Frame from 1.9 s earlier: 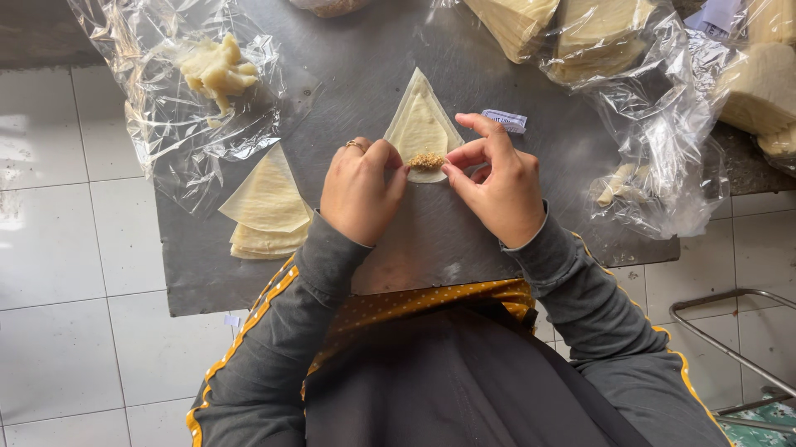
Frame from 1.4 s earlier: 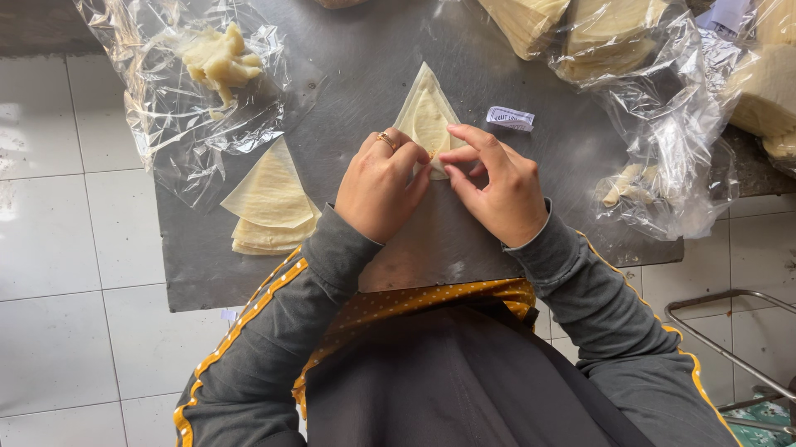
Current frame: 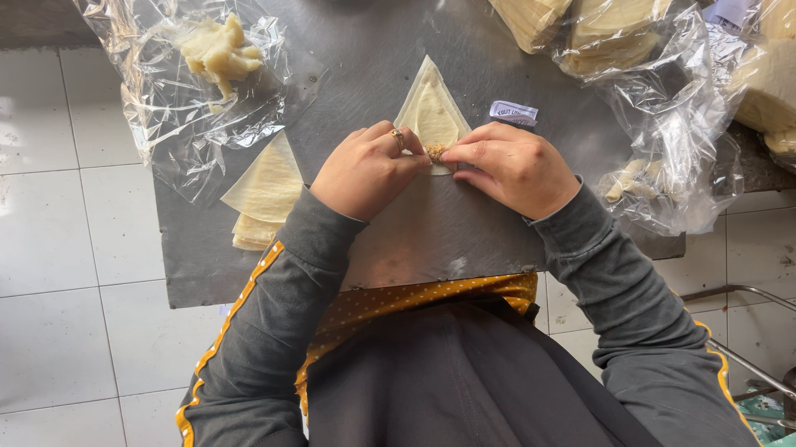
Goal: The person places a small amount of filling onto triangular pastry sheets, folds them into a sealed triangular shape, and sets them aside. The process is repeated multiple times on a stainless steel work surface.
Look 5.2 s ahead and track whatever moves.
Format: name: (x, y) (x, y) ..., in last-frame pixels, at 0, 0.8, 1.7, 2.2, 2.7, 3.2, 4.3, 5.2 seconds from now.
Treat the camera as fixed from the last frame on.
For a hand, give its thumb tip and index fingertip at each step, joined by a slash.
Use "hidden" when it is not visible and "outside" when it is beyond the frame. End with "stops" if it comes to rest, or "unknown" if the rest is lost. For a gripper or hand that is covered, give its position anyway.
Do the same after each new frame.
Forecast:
triangular pastry sheet: (432, 122) (431, 119) (429, 116) (427, 114) (426, 113) stops
left hand: (409, 168)/(425, 158) (419, 177)/(420, 160) (425, 156)/(421, 151) (424, 148)/(423, 148) (423, 146)/(422, 145) (421, 147)/(419, 140) (410, 139)/(409, 139) (413, 133)/(411, 136)
right hand: (456, 176)/(447, 153) (453, 166)/(456, 152) (450, 152)/(467, 132) (448, 146)/(465, 118) (446, 152)/(459, 124) (445, 147)/(454, 127) (441, 135)/(452, 103) (440, 132)/(444, 98)

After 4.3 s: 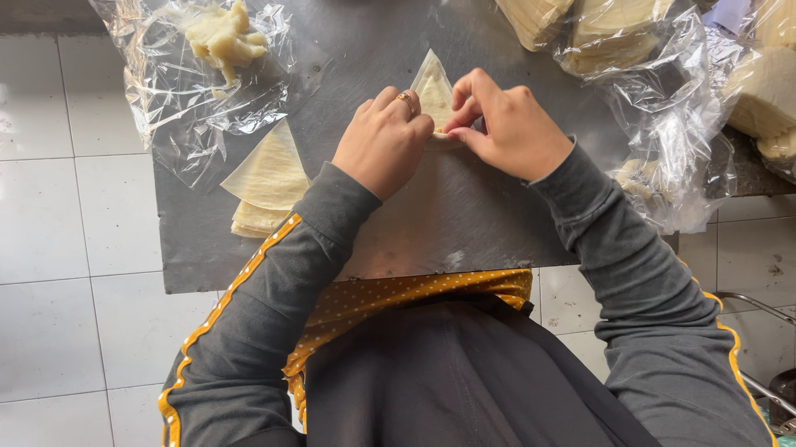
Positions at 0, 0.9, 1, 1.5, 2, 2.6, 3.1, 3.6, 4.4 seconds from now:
left hand: (418, 136)/(417, 136) (421, 130)/(419, 133) (420, 132)/(415, 136) (426, 138)/(416, 138) (431, 132)/(418, 132) (430, 132)/(424, 124) (426, 125)/(417, 126) (424, 125)/(420, 118) (422, 117)/(418, 120)

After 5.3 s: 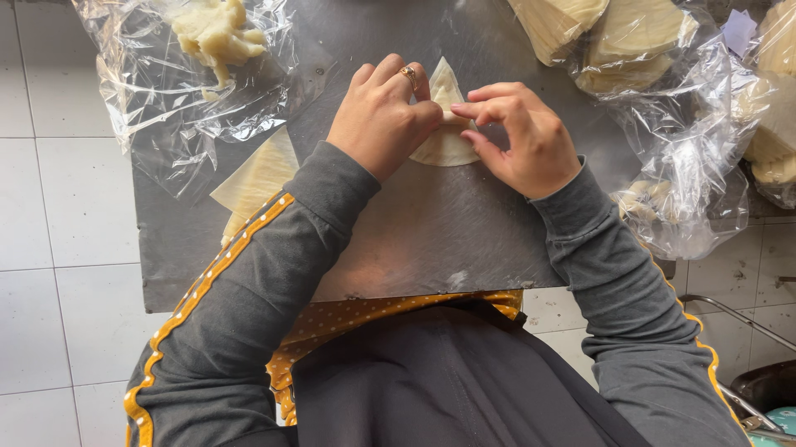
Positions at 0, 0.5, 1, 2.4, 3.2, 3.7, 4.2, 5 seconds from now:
triangular pastry sheet: (445, 99) (442, 95) (443, 90) (441, 84) (438, 76) (440, 66) (473, 12) hidden
left hand: (433, 122)/(427, 124) (433, 118)/(426, 115) (427, 110)/(426, 112) (414, 113)/(432, 94) (398, 93)/(408, 87) (398, 102)/(407, 95) (394, 102)/(406, 94) (394, 91)/(408, 86)
right hand: (468, 130)/(485, 117) (470, 124)/(476, 108) (471, 125)/(475, 112) (474, 115)/(471, 103) (455, 87)/(472, 7) (456, 64)/outside (487, 26)/outside (739, 217)/outside

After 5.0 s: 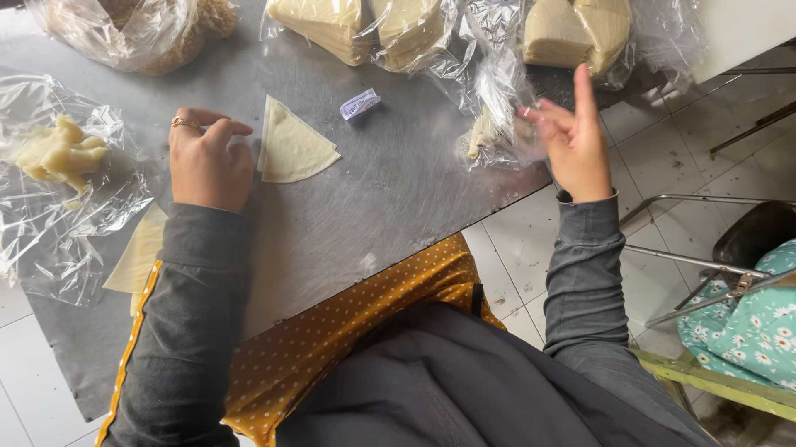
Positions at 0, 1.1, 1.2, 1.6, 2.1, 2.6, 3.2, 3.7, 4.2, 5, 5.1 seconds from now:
small folded paper scoop: (359, 106) (359, 106) (359, 106) (361, 104) (293, 71) outside outside (316, 132) (294, 147) (283, 141) (282, 141)
left hand: (234, 144)/(244, 135) (225, 151)/(224, 133) (249, 159)/(249, 150) (252, 168)/(252, 169) (252, 177)/(253, 173) (255, 177)/(254, 173) (248, 178)/(249, 170) (230, 167)/(230, 163) (241, 161)/(232, 163) (235, 162)/(232, 164) (244, 161)/(235, 162)
right hand: (552, 119)/(611, 70) (254, 86)/(237, 4) (239, 62)/(216, 2) (351, 109)/(334, 83) (281, 56)/(269, 18) outside outside (313, 112)/(320, 79) (303, 130)/(298, 103) (300, 133)/(271, 101) (301, 134)/(271, 101)

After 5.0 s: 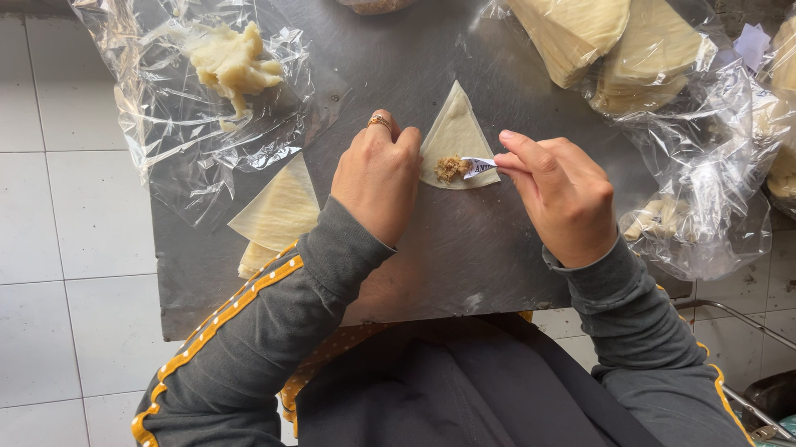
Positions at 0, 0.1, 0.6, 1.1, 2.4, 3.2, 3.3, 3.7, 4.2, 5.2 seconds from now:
small folded paper scoop: (479, 166) (478, 167) (511, 148) (537, 119) stops
left hand: (405, 153)/(401, 154) (415, 156)/(405, 154) (439, 185)/(442, 149) (444, 176)/(448, 158) (446, 172)/(447, 158) (434, 169)/(440, 161) (433, 164)/(438, 154) (430, 157)/(429, 147) (425, 178)/(400, 179) (438, 173)/(427, 166)
right hand: (498, 164)/(505, 131) (499, 164)/(505, 131) (538, 145)/(555, 112) (465, 185)/(475, 119) (461, 177)/(474, 122) (466, 171)/(475, 128) (463, 173)/(469, 133) (468, 173)/(474, 141) (495, 180)/(505, 148) (493, 177)/(519, 138)

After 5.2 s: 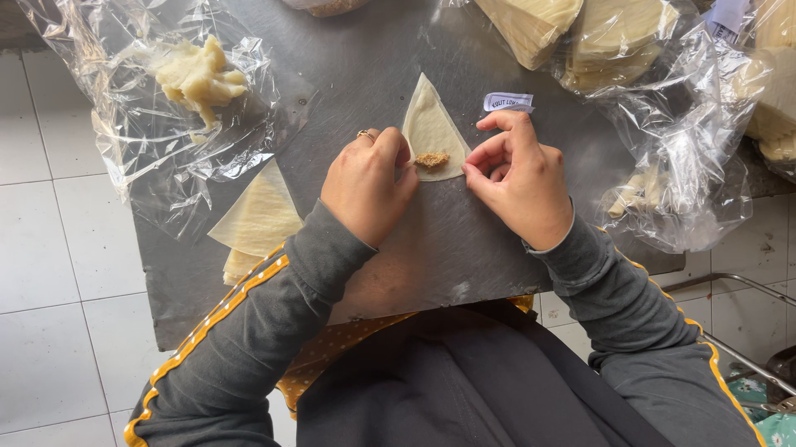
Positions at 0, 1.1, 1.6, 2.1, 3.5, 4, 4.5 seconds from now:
left hand: (410, 166)/(398, 160) (415, 175)/(425, 167) (411, 181)/(427, 173) (408, 176)/(424, 171) (423, 159)/(415, 155) (424, 153)/(424, 141) (419, 148)/(422, 144)
right hand: (466, 164)/(484, 122) (449, 167)/(460, 139) (447, 171)/(460, 145) (446, 184)/(451, 161) (443, 158)/(465, 139) (445, 150)/(464, 127) (444, 144)/(464, 117)

